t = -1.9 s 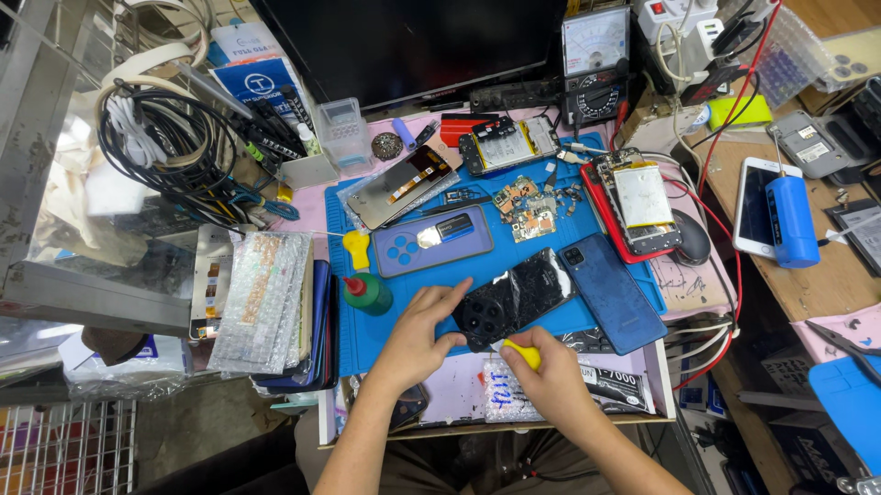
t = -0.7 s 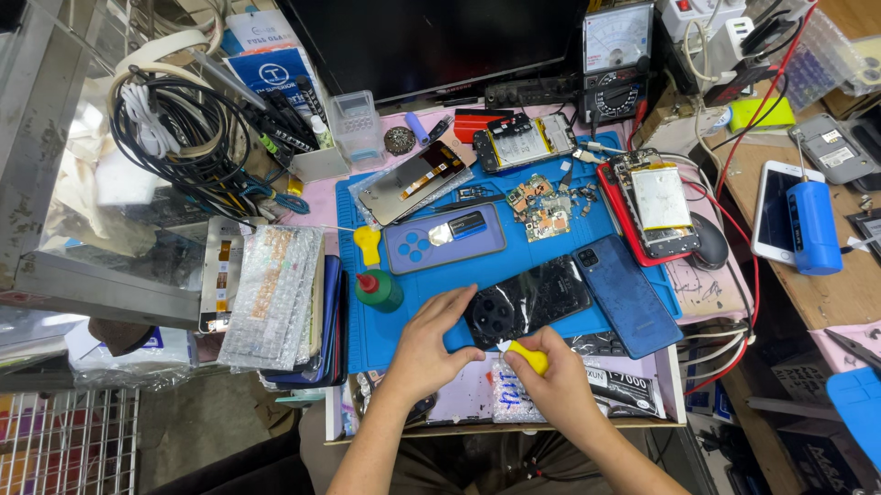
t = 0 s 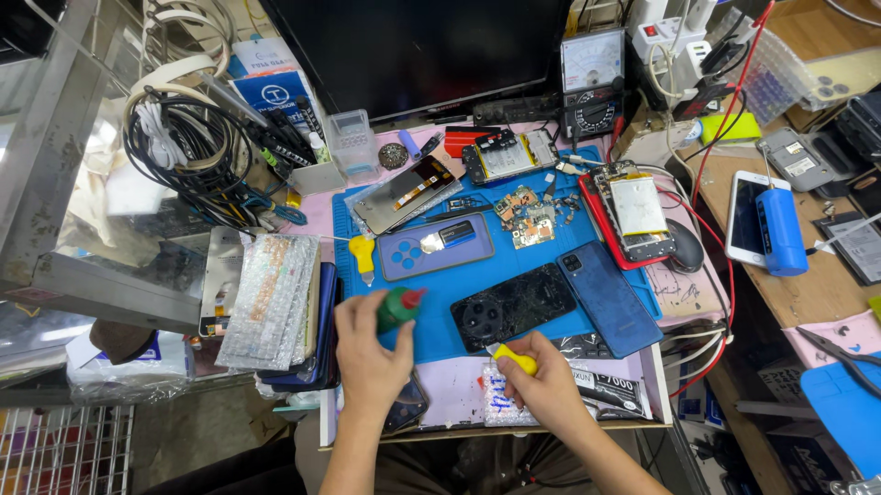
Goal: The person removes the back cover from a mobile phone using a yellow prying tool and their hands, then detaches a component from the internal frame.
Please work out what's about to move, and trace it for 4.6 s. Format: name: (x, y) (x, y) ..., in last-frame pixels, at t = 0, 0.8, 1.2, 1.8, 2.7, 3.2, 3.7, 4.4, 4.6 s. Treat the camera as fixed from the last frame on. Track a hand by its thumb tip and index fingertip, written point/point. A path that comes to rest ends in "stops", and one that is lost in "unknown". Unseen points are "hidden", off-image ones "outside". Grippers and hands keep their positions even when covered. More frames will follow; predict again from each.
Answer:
green bottle with red nozzle: (396, 308) (442, 336) (443, 337) (377, 308) stops
left hand: (407, 325)/(383, 292) (434, 349)/(447, 323) (431, 350)/(450, 323) (399, 319)/(358, 299) (480, 313)/(462, 301) (474, 295)/(465, 298) stops
right hand: (500, 360)/(505, 355) (497, 363)/(504, 358) (494, 362)/(502, 359) (500, 359)/(499, 359) (497, 359)/(494, 363) (501, 366)/(498, 365) (498, 368)/(495, 371) stops

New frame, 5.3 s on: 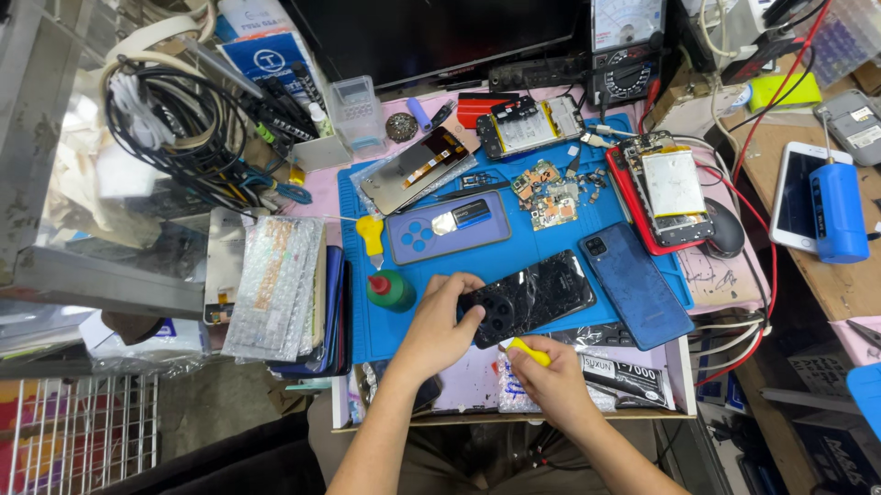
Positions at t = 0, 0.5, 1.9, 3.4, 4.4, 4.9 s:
black phone with cracked back cover: (527, 298) (525, 299) (502, 305) (521, 304) stops
yellow prying tool: (530, 352) (545, 352) (549, 348) (521, 354) stops
left hand: (481, 311)/(477, 287) (486, 337)/(478, 305) (471, 354)/(462, 335) (472, 365)/(465, 277) stops
right hand: (512, 353)/(504, 354) (527, 352)/(521, 355) (530, 357)/(530, 354) (504, 359)/(503, 355) (496, 350)/(503, 359) (502, 356)/(507, 362)

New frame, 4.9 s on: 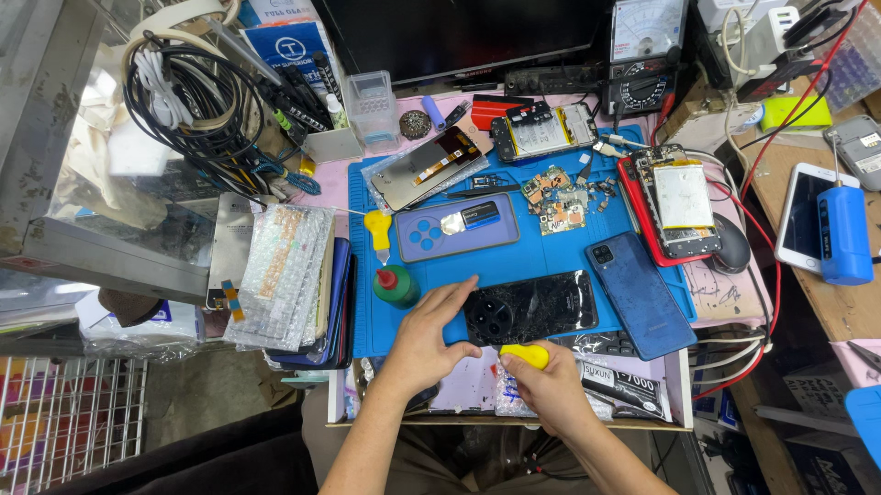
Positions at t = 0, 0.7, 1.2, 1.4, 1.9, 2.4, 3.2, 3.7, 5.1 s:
black phone with cracked back cover: (531, 308) (530, 312) (533, 317) (531, 316) (532, 316) (530, 322) (530, 314) (510, 322) (504, 325)
yellow prying tool: (524, 355) (525, 358) (520, 359) (519, 362) (520, 360) (513, 362) (519, 360) (560, 364) (598, 388)
left hand: (480, 358)/(476, 277) (479, 359)/(484, 284) (478, 358)/(489, 288) (477, 359)/(488, 287) (474, 359)/(485, 286) (472, 359)/(486, 289) (479, 363)/(481, 289) (499, 384)/(471, 353) (535, 342)/(543, 357)
right hand: (506, 357)/(511, 363) (505, 361)/(510, 370) (503, 359)/(507, 375) (499, 362)/(505, 375) (500, 365)/(501, 372) (497, 364)/(485, 368) (500, 361)/(502, 369) (540, 375)/(529, 360) (587, 392)/(591, 356)

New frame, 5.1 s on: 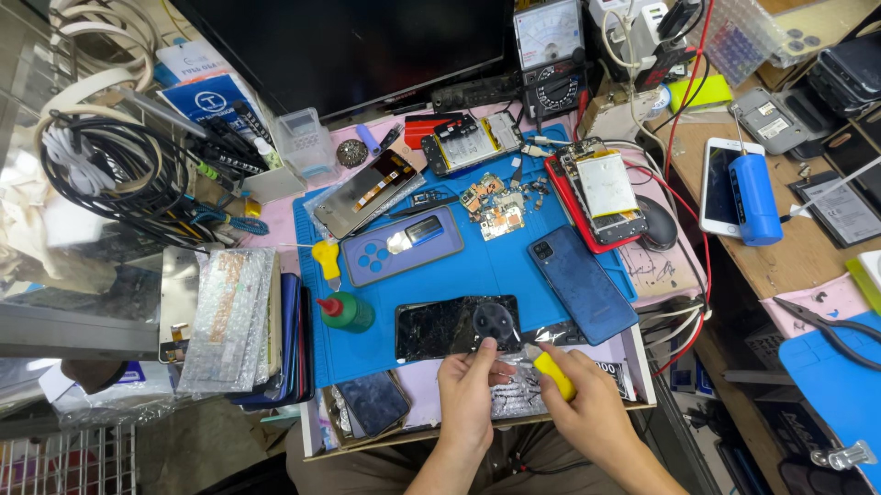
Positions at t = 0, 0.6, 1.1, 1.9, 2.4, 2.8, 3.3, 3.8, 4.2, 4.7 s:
black phone with cracked back cover: (458, 327) (457, 331) (455, 327) (454, 326) (449, 341) stops
yellow prying tool: (552, 371) (539, 357) (534, 353) (530, 350) (526, 357) (527, 354) (527, 353) stops
left hand: (489, 339)/(500, 352) (486, 347)/(496, 356) (492, 411)/(480, 387) (489, 379)/(497, 279) (492, 371)/(491, 300) stops
right hand: (542, 378)/(542, 342) (529, 362)/(533, 332) (515, 362)/(527, 334) (531, 349)/(523, 347) (523, 352)/(518, 356) (522, 352)/(517, 353) (520, 348)/(516, 349) (521, 340)/(516, 348) stops

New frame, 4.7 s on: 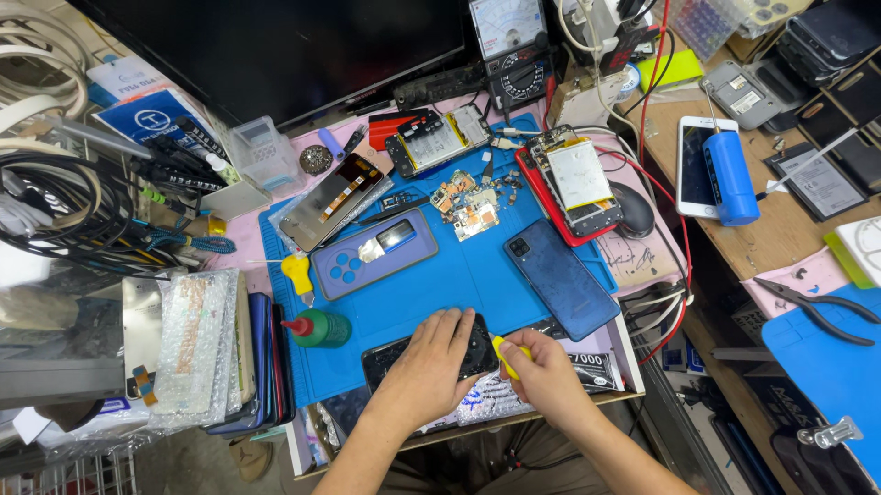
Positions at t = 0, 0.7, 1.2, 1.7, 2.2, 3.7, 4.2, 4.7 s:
yellow prying tool: (507, 355) (509, 356) (508, 355) (503, 355) (504, 355) (513, 345) (515, 345) (521, 341)
green bottle with red nozzle: (319, 329) (319, 329) (319, 329) (319, 329) (317, 333) (320, 335) (348, 327) (462, 301)
left hand: (478, 382)/(467, 310) (483, 389)/(462, 314) (483, 390)/(463, 316) (452, 394)/(427, 328) (343, 350)/(278, 345) (370, 417)/(374, 380) (370, 340)/(341, 306) (456, 315)/(476, 296)
right hand: (503, 341)/(499, 352) (502, 346)/(499, 359) (504, 342)/(497, 355) (501, 337)/(496, 357) (495, 343)/(490, 355) (502, 358)/(510, 333) (512, 366)/(506, 329) (513, 351)/(515, 324)

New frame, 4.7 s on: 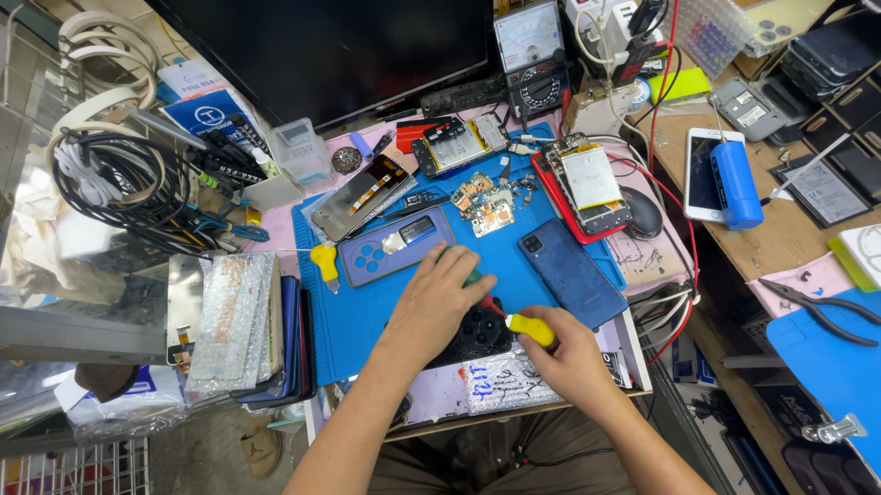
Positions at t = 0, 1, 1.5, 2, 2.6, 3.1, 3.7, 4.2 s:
yellow prying tool: (531, 329) (532, 332) (528, 332) (526, 333) (527, 327) (521, 337) (513, 342) (516, 346)
green bottle with red nozzle: (476, 285) (333, 300) (337, 305) stops
left hand: (471, 297)/(490, 279) (365, 308)/(330, 274) (358, 317)/(312, 289) (492, 371)/(476, 294) (475, 322)/(478, 307) (474, 344)/(478, 298) (486, 351)/(470, 299) (487, 368)/(471, 301)
right hand: (523, 338)/(526, 313) (520, 340)/(526, 315) (516, 339)/(524, 316) (514, 338)/(522, 316) (516, 331)/(524, 312) (511, 341)/(518, 314) (500, 347)/(512, 312) (505, 346)/(514, 311)

